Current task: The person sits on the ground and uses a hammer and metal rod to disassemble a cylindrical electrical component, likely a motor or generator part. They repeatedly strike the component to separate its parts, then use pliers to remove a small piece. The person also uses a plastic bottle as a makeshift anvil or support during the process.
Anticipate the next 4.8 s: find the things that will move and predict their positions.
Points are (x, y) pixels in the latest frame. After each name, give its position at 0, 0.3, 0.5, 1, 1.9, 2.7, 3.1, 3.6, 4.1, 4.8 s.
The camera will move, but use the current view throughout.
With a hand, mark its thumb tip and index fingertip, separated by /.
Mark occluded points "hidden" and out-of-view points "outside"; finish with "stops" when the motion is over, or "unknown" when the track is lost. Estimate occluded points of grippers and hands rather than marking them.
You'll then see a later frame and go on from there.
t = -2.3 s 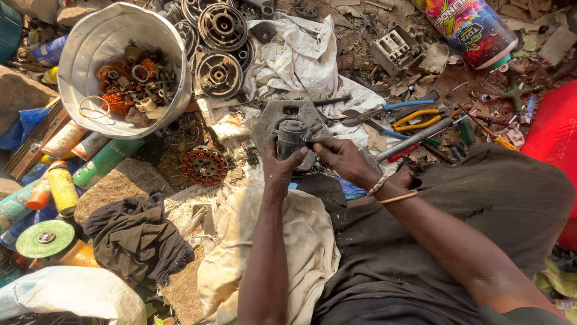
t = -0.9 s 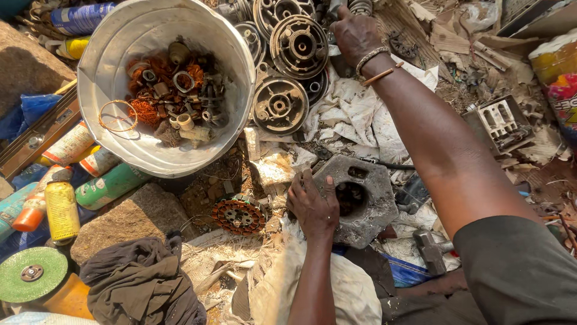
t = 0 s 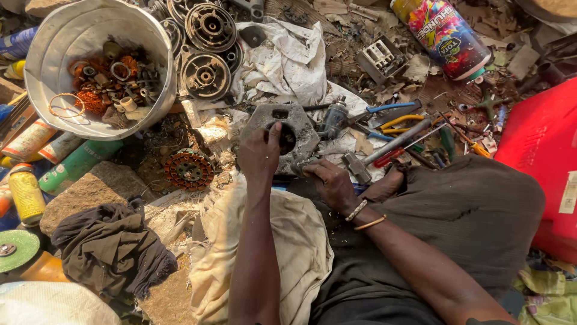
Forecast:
small round black terminal cap: hidden (294, 159) (276, 148) (243, 149) (280, 152) (293, 156) (286, 153) (295, 141) (289, 137) (297, 148)
thin metal ring: hidden hidden hidden hidden hidden (383, 211) (387, 230) hidden hidden hidden
left hand: (278, 127)/(266, 139) (295, 158)/(296, 167) (267, 145)/(272, 149) (244, 145)/(240, 140) (285, 149)/(281, 143) (293, 152)/(289, 146) (289, 149)/(284, 143) (297, 139)/(293, 135) (291, 136)/(288, 130) (292, 142)/(289, 140)
right hand: (311, 174)/(306, 165) (313, 173)/(308, 161) (307, 198)/(308, 159) (361, 172)/(360, 165) (340, 177)/(342, 174) (385, 207)/(379, 203) (393, 225)/(386, 220) (350, 174)/(343, 170) (248, 241)/(229, 224) (382, 150)/(381, 144)

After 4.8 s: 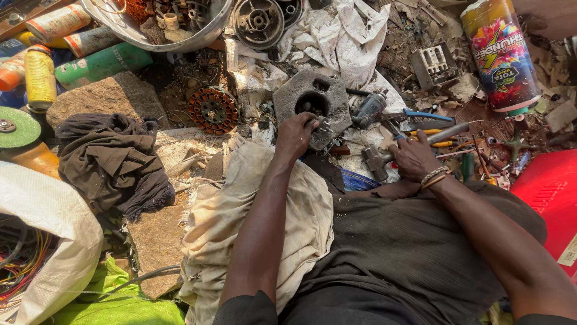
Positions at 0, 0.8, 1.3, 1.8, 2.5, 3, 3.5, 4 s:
metal-handled hammer: (393, 155) (350, 136) (363, 129) (364, 139) (350, 138) (368, 141) (372, 151) (372, 151)
right hand: (395, 159)/(395, 153) (351, 146)/(348, 156) (357, 145)/(356, 157) (363, 154)/(361, 164) (350, 146)/(354, 153) (373, 150)/(366, 159) (333, 139)/(335, 136) (339, 136)/(336, 134)

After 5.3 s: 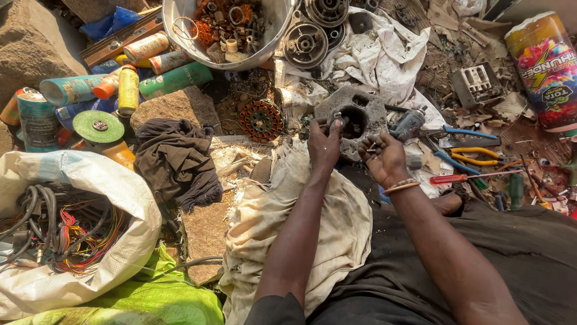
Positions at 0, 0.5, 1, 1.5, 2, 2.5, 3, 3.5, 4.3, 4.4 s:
metal-handled hammer: (416, 171) (416, 171) (413, 178) (386, 155) (388, 151) (396, 148) (406, 203) stops
small round black terminal cap: (334, 121) (357, 133) (363, 151) (360, 148) (362, 148) (364, 148) (383, 167) (392, 176) (378, 164) (372, 162)
left hand: (339, 121)/(327, 121) (353, 137)/(348, 132) (356, 144)/(356, 146) (357, 145)/(352, 151) (355, 144)/(351, 154) (356, 143)/(351, 151) (377, 163)/(374, 160) (390, 183)/(394, 169) (380, 168)/(376, 151) (379, 167)/(368, 152)
right hand: (383, 124)/(369, 132) (393, 134)/(402, 130) (405, 183)/(409, 193) (382, 178)/(395, 153) (387, 175)/(399, 154) (391, 175)/(406, 158) (406, 174)/(413, 164) (403, 176)/(403, 168) (394, 171)/(389, 173) (407, 171)/(399, 169)

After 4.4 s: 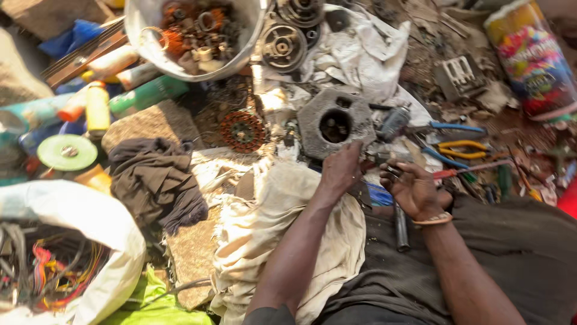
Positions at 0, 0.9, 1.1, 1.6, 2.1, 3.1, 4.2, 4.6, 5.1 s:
colourful spray canister with black trigger: (530, 60) (530, 60) (530, 60) (530, 60) (530, 60) (530, 60) (550, 78) (560, 85) (567, 70)
small round black terminal cap: (365, 158) (356, 135) (378, 149) (462, 174) (434, 244) hidden hidden hidden hidden
left hand: (373, 163)/(360, 147) (361, 146)/(357, 135) (377, 160)/(375, 156) (371, 158)/(368, 156) (368, 160)/(367, 158) (365, 149)/(361, 146) (377, 124)/(364, 106) (377, 121)/(363, 107) (380, 123)/(363, 111)
right hand: (401, 165)/(393, 163) (397, 128)/(387, 126) (400, 151)/(388, 144) (477, 164)/(474, 161) (438, 262)/(424, 229) (470, 196)/(461, 190) (557, 138)/outside (555, 142)/outside (557, 135)/outside

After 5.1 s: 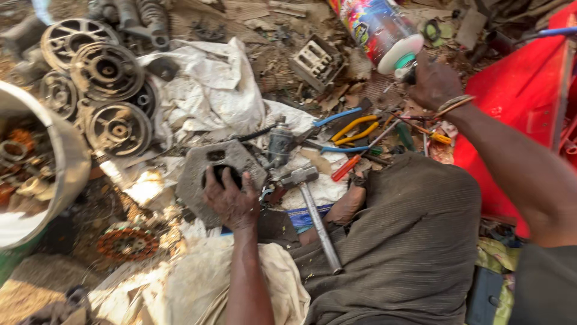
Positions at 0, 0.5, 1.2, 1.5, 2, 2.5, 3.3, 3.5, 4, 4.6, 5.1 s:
metal-handled hammer: (306, 191) (306, 191) (306, 191) (306, 191) (306, 191) (306, 191) (306, 191) (298, 196) (318, 201) (295, 168) (313, 160)
colourful spray canister with black trigger: (377, 27) (312, 27) (200, 210) (216, 211) (209, 204) (205, 204) (206, 203) (200, 202) (194, 205) stops
left hand: (247, 172)/(226, 168) (247, 181)/(227, 177) (166, 221)/(148, 215) (197, 203)/(183, 200) (225, 176)/(213, 177) (216, 166)/(208, 174) (255, 198)/(213, 161) (246, 215)/(213, 162) (242, 210)/(206, 163) (240, 214)/(206, 166) (241, 213)/(206, 172)
right hand: (404, 86)/(423, 55) (373, 33)/outside (273, 147)/(284, 151) (302, 171)/(298, 175) (291, 185)/(287, 173) (286, 193)/(283, 168) (294, 163)/(291, 152) (293, 207)/(314, 191) (330, 240)/(329, 209) (313, 221)/(315, 179) (320, 209)/(319, 192)

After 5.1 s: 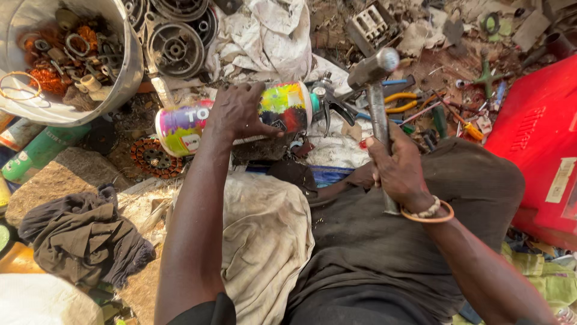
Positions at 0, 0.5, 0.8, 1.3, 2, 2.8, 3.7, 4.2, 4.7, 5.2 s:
metal-handled hammer: (375, 93) (354, 130) (476, 88) (453, 65) (401, 112) (353, 149) (436, 78) (395, 86) (334, 161) (332, 166)
colourful spray canister with black trigger: (236, 118) (231, 115) (233, 111) (230, 110) (235, 111) (247, 105) (230, 111) (228, 106) (237, 107) (237, 122)
left hand: (281, 138)/(257, 92) (283, 130)/(255, 91) (283, 119)/(251, 90) (281, 112)/(251, 85) (280, 103)/(252, 90) (295, 117)/(287, 57) (278, 82)/(254, 87) (276, 76)/(254, 87) (273, 61)/(248, 69) (293, 118)/(276, 87)
right hand: (367, 143)/(368, 131) (353, 170)/(359, 152) (419, 155)/(433, 129) (411, 143)/(414, 131) (371, 140)/(375, 146) (340, 165)/(341, 172) (385, 120)/(384, 129) (366, 136)/(367, 139) (335, 186)/(338, 193) (331, 180)/(333, 185)

